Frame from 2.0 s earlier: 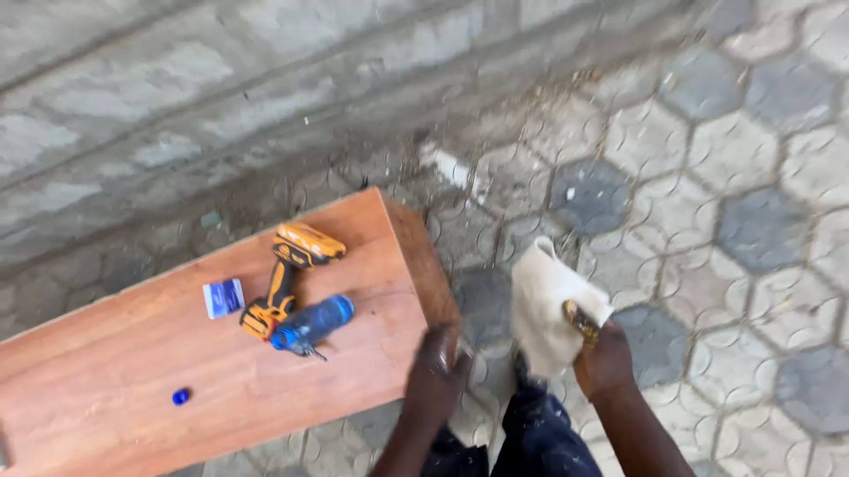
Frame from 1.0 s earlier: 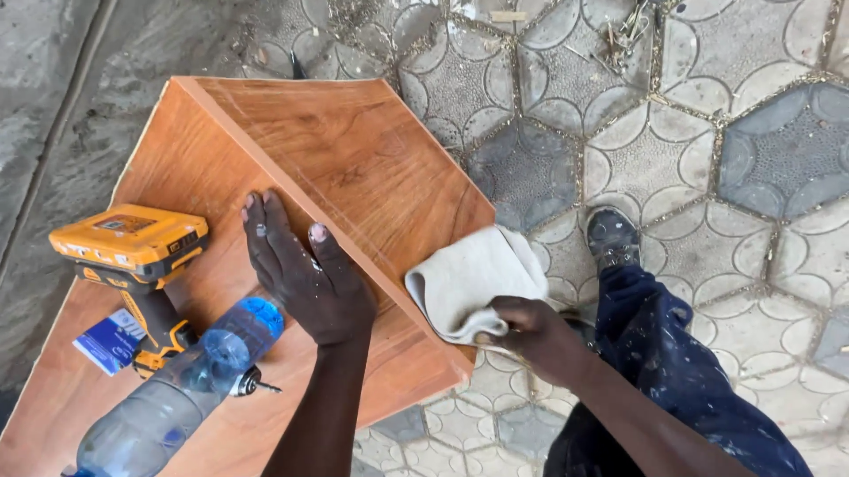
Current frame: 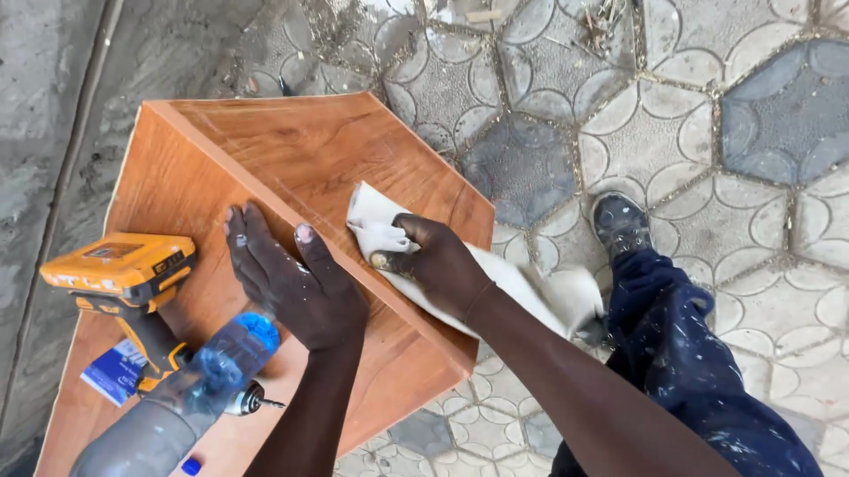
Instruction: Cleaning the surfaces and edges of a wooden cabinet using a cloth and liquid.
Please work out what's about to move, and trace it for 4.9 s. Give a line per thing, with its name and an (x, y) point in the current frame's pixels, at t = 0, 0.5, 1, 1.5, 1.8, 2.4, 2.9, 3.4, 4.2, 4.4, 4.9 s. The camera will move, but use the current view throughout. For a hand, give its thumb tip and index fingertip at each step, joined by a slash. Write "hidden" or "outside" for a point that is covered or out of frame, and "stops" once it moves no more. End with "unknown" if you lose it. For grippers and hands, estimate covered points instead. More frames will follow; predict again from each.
white stained cloth: (385, 232) (357, 211) (299, 165) (327, 181) (531, 280) (515, 300) (476, 297) (375, 219) (291, 142) (414, 245) (332, 141)
left hand: (299, 229)/(248, 208) (297, 232)/(248, 207) (287, 239)/(249, 213) (242, 198)/(247, 201) (241, 199)/(205, 172) (255, 204)/(222, 176) (252, 208)/(201, 185) (226, 194)/(182, 169) (231, 192)/(192, 171) stops
right hand: (368, 258)/(384, 251) (339, 231)/(352, 221) (284, 194)/(299, 184) (313, 209)/(318, 191) (419, 317)/(425, 303) (448, 333)/(470, 336) (465, 341)/(468, 331) (372, 253)/(373, 223) (273, 166)/(273, 146) (394, 287)/(406, 285) (279, 182)/(277, 163)

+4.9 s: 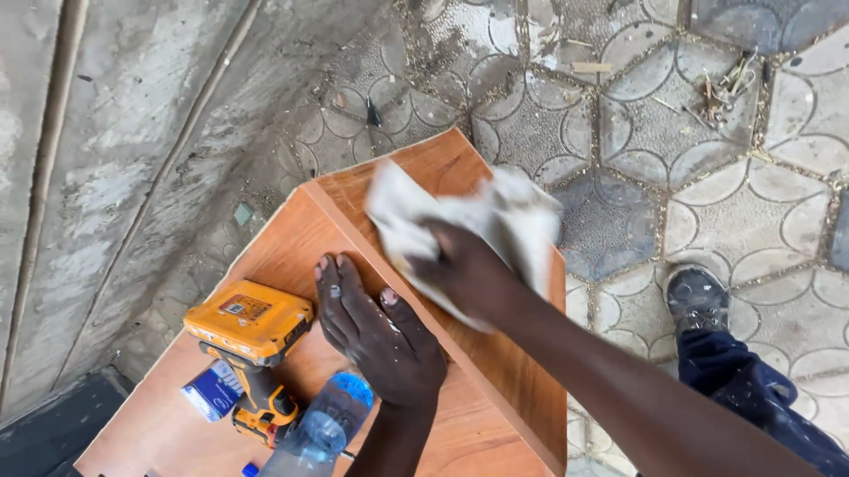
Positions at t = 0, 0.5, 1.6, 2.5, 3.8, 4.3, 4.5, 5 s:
white stained cloth: (458, 223) (417, 220) (474, 297) (429, 196) (555, 332) (550, 322) (632, 422) (475, 253)
left hand: (384, 295)/(343, 261) (377, 295)/(338, 260) (386, 294)/(343, 261) (383, 300)/(346, 266) (395, 300)/(352, 266) (403, 301)/(357, 268) (400, 300)/(357, 267) (387, 293)/(347, 265)
right hand: (403, 260)/(400, 235) (401, 244)/(411, 212) (460, 320)/(467, 317) (303, 155)/(329, 161) (481, 354)/(503, 355) (478, 344)/(491, 339) (567, 443)/(589, 449) (395, 258)/(403, 212)

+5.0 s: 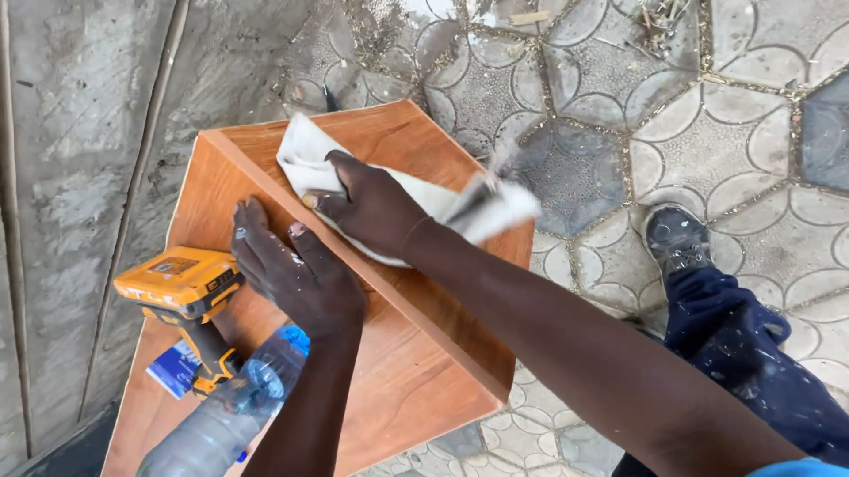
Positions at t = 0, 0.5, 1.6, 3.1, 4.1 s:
white stained cloth: (398, 192) (411, 196) (394, 222) (374, 205) (543, 339)
left hand: (292, 224)/(251, 202) (287, 222)/(246, 197) (279, 222)/(245, 201) (263, 217)/(229, 197) (264, 255)/(242, 220)
right hand: (310, 199)/(322, 159) (333, 213)/(334, 208) (372, 241)/(388, 253) (359, 220)/(360, 212) (567, 331)/(542, 304)

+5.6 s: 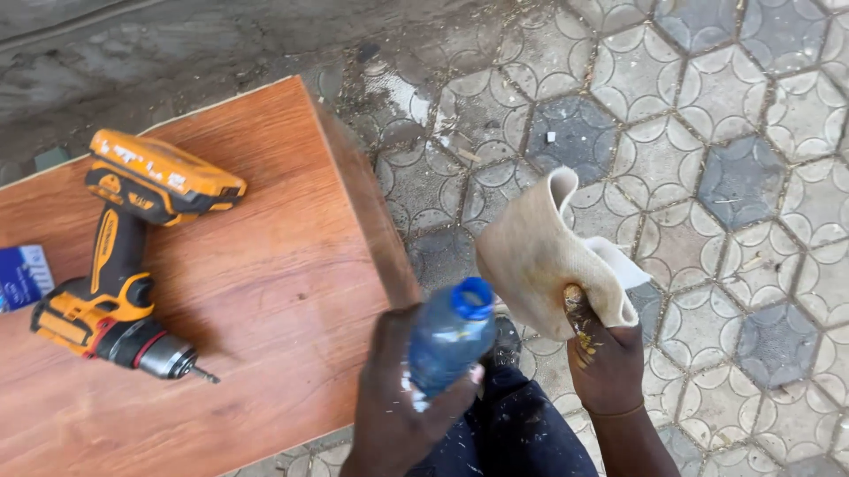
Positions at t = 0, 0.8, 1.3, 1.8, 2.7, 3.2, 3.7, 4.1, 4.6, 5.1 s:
white stained cloth: (547, 258) (588, 186) (616, 165) (607, 168) (543, 175) (543, 185) (538, 168) (527, 204) (491, 219) (405, 253)
clear blue plastic bottle: (446, 342) (599, 257) (622, 234) (592, 250) (485, 165) (487, 144) (474, 130) stops
left hand: (475, 375)/(434, 302) (650, 248)/(590, 240) (687, 199)/(621, 202) (640, 223)/(585, 198) (496, 166)/(485, 137) (494, 145)/(486, 117) (493, 124)/(471, 121) (485, 204)/(490, 217) (475, 218)/(467, 228) (390, 158)/(378, 154)
right hand: (567, 292)/(585, 251) (627, 207)/(615, 194) (643, 185)/(636, 174) (616, 205)/(604, 181) (559, 181)/(558, 174) (563, 192)/(565, 181) (558, 169)/(549, 162) (536, 171)/(527, 174) (490, 175)/(481, 176) (405, 212)/(407, 229)

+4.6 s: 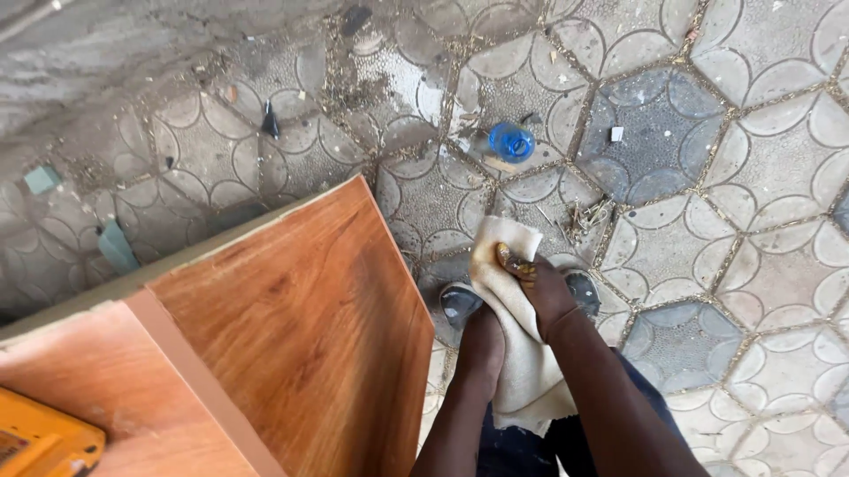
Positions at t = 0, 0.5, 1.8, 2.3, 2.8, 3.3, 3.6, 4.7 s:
white stained cloth: (515, 318) (411, 321) (425, 224) (445, 264) (449, 286) (454, 297) (433, 257) (457, 303)
left hand: (492, 318)/(485, 313) (387, 212)/(373, 200) (349, 183)/(348, 156) (347, 182)/(348, 156) (348, 184)/(348, 157) (352, 185)/(351, 155) (355, 197)/(348, 165) (342, 208)/(341, 172)
right hand: (518, 257)/(506, 253) (414, 264)/(418, 278) (367, 203)/(365, 196) (392, 257)/(393, 250) (393, 266)/(392, 259) (402, 285)/(402, 276) (385, 256)/(387, 250) (408, 283)/(404, 274)

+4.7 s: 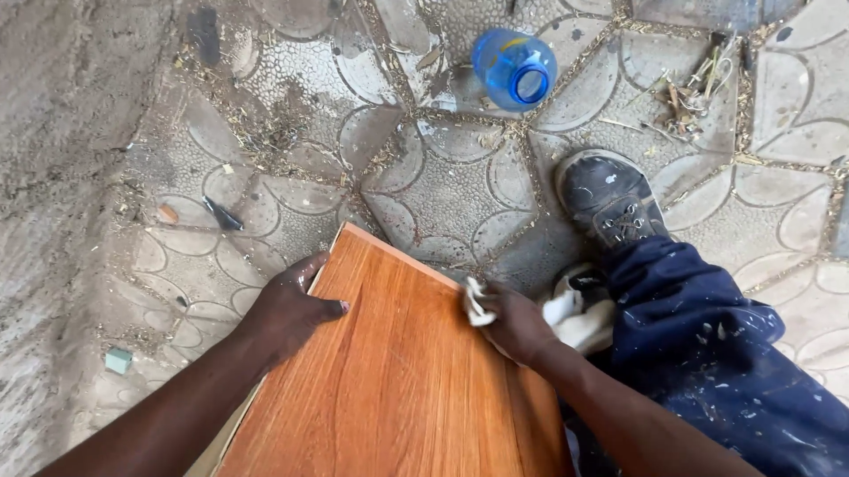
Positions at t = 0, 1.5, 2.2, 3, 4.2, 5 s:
white stained cloth: (557, 318) (551, 307) (546, 299) (527, 284) (484, 267) (586, 379)
left hand: (343, 313)/(321, 254) (343, 309)/(325, 248) (341, 304)/(325, 246) (344, 304)/(328, 243) (350, 310)/(323, 249) (478, 291)/(468, 292)
right hand: (482, 324)/(471, 312) (475, 324)/(458, 298) (483, 309)/(467, 304) (461, 296)/(443, 300) (399, 275)/(389, 275) (573, 349)/(566, 342)

